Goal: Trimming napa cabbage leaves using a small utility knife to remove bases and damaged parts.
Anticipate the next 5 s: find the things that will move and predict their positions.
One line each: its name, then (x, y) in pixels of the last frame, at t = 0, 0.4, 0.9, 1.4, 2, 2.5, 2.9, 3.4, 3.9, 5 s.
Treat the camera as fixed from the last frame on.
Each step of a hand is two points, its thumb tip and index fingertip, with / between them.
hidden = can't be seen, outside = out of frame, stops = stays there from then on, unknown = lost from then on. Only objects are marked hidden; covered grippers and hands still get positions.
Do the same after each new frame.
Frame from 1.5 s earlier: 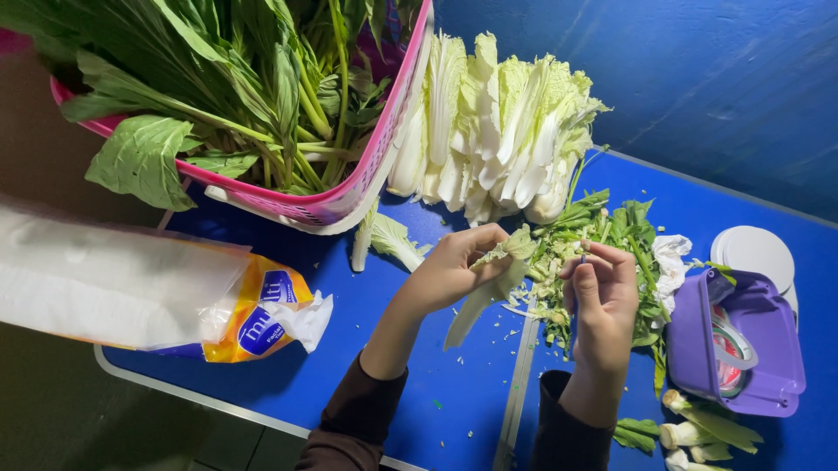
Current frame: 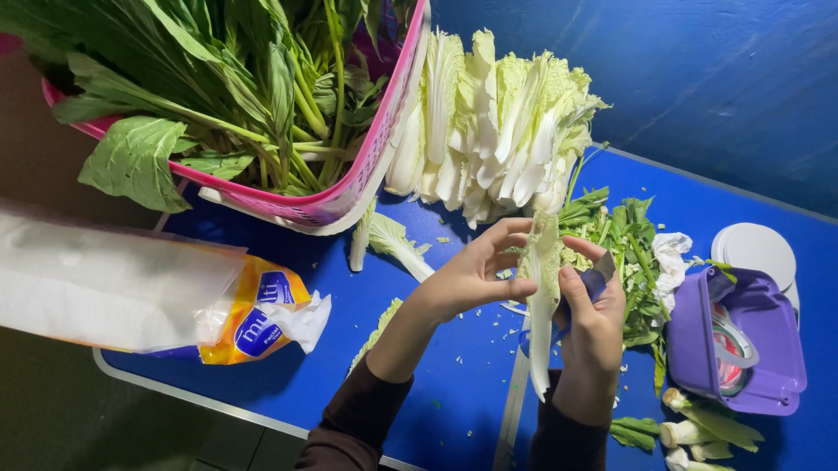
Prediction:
blue utility knife: (576, 298) (573, 311) (559, 312) (555, 312) (551, 314) (553, 307) (554, 298) (554, 296) (539, 308) (538, 319)
long napa cabbage leaf: (542, 294) (544, 281) (526, 254) (525, 249) (524, 245) (522, 245) (522, 243) (521, 242) (508, 228) (518, 228)
left hand: (537, 282)/(545, 226) (548, 307)/(558, 246) (528, 271)/(529, 230) (524, 264)/(526, 227) (522, 262)/(525, 223) (519, 260)/(523, 223) (519, 259)/(523, 225) (518, 259)/(523, 221) (509, 244)/(503, 210) (517, 250)/(511, 220)
right hand: (562, 267)/(566, 236) (574, 267)/(583, 242) (601, 280)/(583, 231) (580, 273)/(582, 239) (569, 275)/(569, 248) (563, 278)/(565, 247) (563, 280)/(563, 253) (559, 279)/(555, 261) (540, 285)/(536, 258) (537, 283)/(535, 234)

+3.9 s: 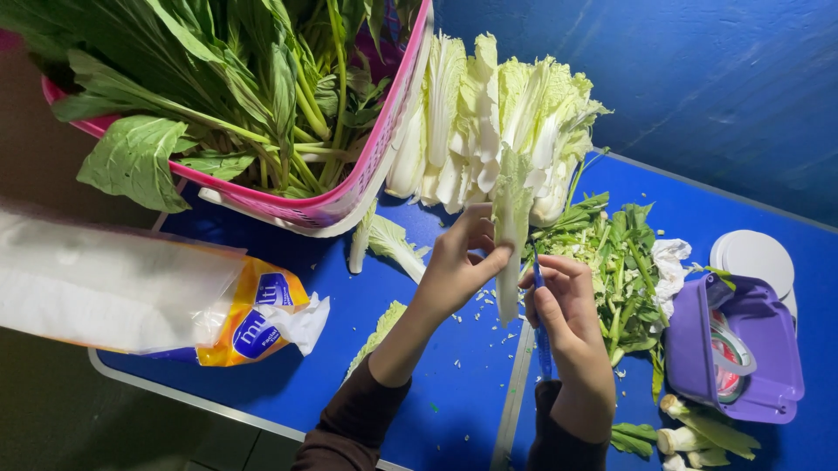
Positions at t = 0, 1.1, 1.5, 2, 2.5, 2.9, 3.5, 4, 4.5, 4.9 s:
blue utility knife: (541, 314) (539, 325) (538, 325) (538, 326) (539, 326) (538, 329) (538, 339) stops
long napa cabbage leaf: (511, 233) (521, 233) (521, 233) (522, 235) (522, 234) (521, 236) (513, 233) (482, 218) (501, 229) (502, 230)
left hand: (511, 249)/(505, 214) (519, 255)/(514, 225) (516, 255)/(513, 228) (521, 253)/(517, 231) (520, 254)/(517, 230) (519, 249)/(520, 229) (515, 246)/(505, 231) (489, 230)/(472, 221) (506, 245)/(498, 222) (506, 246)/(499, 224)
right hand: (542, 291)/(538, 264) (539, 288)/(537, 239) (538, 289)/(537, 242) (538, 288)/(537, 241) (537, 288)/(538, 242) (534, 288)/(535, 241) (529, 288)/(525, 244) (520, 290)/(514, 247) (523, 295)/(516, 245) (524, 294)/(515, 261)

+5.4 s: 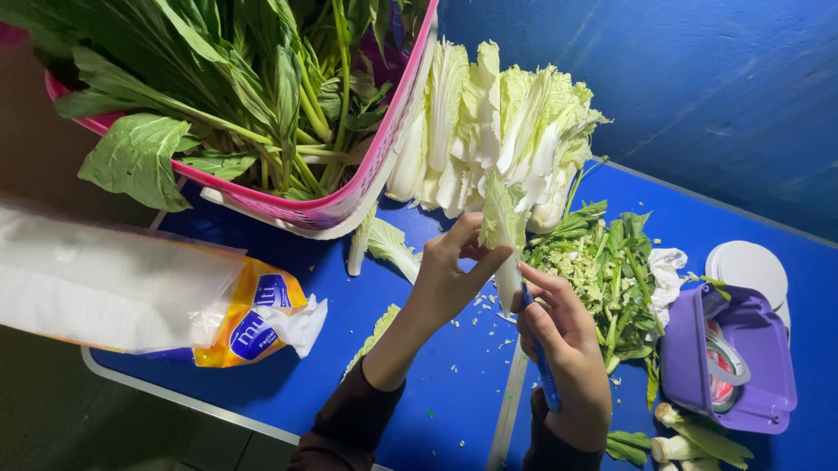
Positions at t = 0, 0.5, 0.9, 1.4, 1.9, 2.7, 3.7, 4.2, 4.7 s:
blue utility knife: (538, 343) (551, 340) (538, 342) (556, 328) (544, 336) (556, 331) stops
left hand: (508, 251)/(499, 230) (502, 243)/(486, 230) (511, 255)/(505, 233) (509, 254)/(502, 234) (515, 257)/(509, 234) stops
right hand: (531, 305)/(519, 268) (547, 298)/(564, 243) (532, 304)/(532, 250) (564, 292)/(565, 246) (540, 301)/(540, 247) (561, 293)/(561, 248) (556, 291)/(560, 248) (553, 292)/(553, 253) (551, 292)/(553, 254)

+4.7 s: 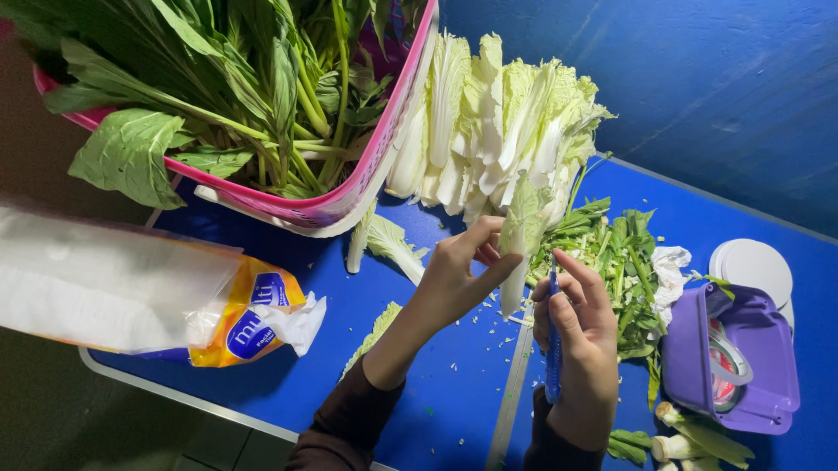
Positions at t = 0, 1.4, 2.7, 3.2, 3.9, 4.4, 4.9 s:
blue utility knife: (554, 334) (508, 300) (509, 297) (510, 295) (605, 319) (623, 353) (574, 351)
long napa cabbage leaf: (520, 239) (496, 182) (485, 175) (485, 175) hidden hidden hidden
short napa cabbage leaf: (376, 334) (376, 334) (376, 334) (388, 332) (437, 282) (436, 251) (466, 232)
small napa cabbage leaf: hidden hidden hidden hidden (448, 270) (436, 238) (431, 250)
left hand: (521, 259)/(516, 235) (494, 198)/(484, 169) (409, 284)/(412, 275) (389, 367)/(374, 323) (417, 326)/(416, 293) (406, 252)/(404, 253) (422, 255)/(438, 239)
right hand: (554, 293)/(556, 254) (501, 246)/(500, 228) (503, 248)/(501, 229) (503, 246)/(501, 229) (630, 272)/(616, 237) (656, 320)/(644, 264) (596, 331)/(581, 274)

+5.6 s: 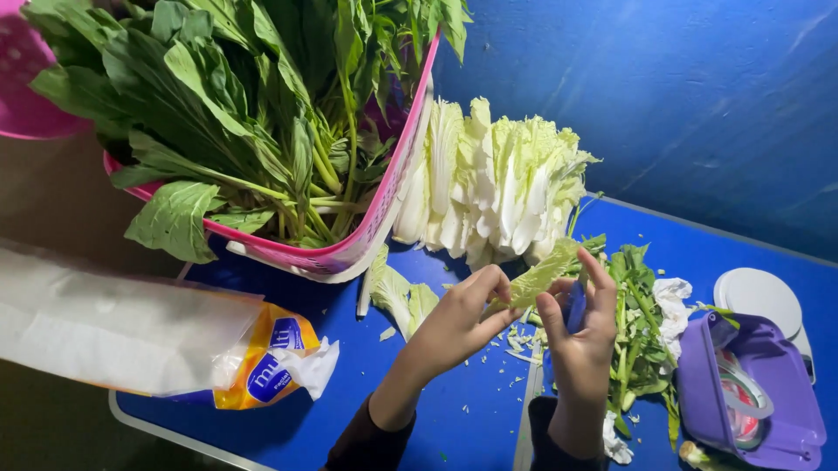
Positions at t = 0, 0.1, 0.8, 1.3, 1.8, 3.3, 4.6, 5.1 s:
blue utility knife: (576, 307) (576, 306) (591, 319) (573, 329) (578, 312) (527, 343) (527, 328) (538, 328)
short napa cabbage leaf: (534, 280) (540, 276) (564, 284) (540, 301) (540, 293) (448, 269) (455, 269) (454, 270)
small napa cabbage leaf: (422, 309) (422, 309) (461, 277) (438, 274) (403, 269) stops
left hand: (511, 313)/(499, 305) (523, 310)/(502, 303) (451, 278)/(460, 264) (501, 309)/(499, 246) (528, 324)/(528, 255) (478, 265)/(460, 266) (483, 267)/(466, 267) (483, 266)/(467, 267)
right hand: (542, 295)/(582, 251) (543, 295)/(584, 251) (579, 296)/(609, 265) (556, 309)/(576, 272) (558, 298)/(582, 265) (525, 314)/(534, 266) (526, 320)/(532, 275) (520, 321)/(539, 264)

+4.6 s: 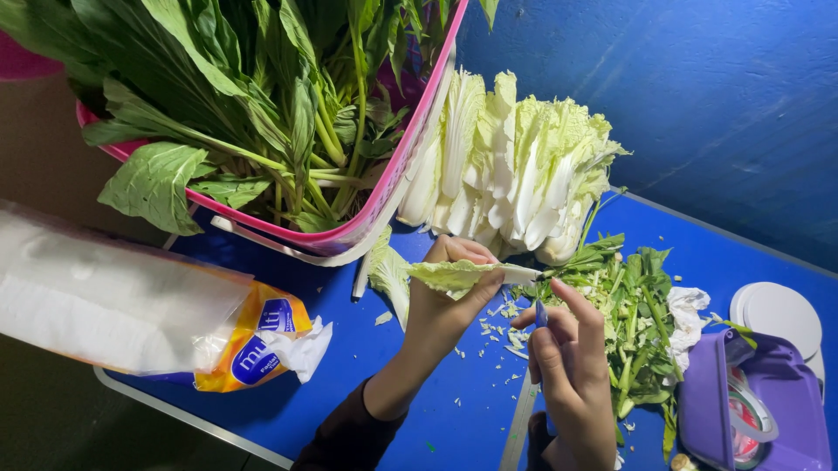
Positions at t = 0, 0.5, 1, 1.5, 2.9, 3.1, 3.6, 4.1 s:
blue utility knife: (542, 343) (555, 344) (575, 355) (542, 342) (553, 342) (555, 342) (573, 338) (557, 339)
short napa cabbage leaf: (469, 276) (468, 277) (465, 273) (454, 257) (479, 278) (481, 278) (492, 301) (497, 304)
left hand: (500, 272)/(480, 270) (500, 272)/(482, 270) (497, 276)/(479, 270) (480, 267)/(468, 256) (508, 295)/(498, 283) (512, 296)/(500, 284) (501, 337)/(515, 342) (490, 321)/(495, 304)
right hand: (542, 334)/(553, 284) (535, 335)/(562, 271) (557, 346)/(589, 292) (530, 347)/(558, 284) (551, 352)/(557, 301) (554, 353)/(559, 303) (575, 344)/(574, 297) (556, 351)/(548, 306)

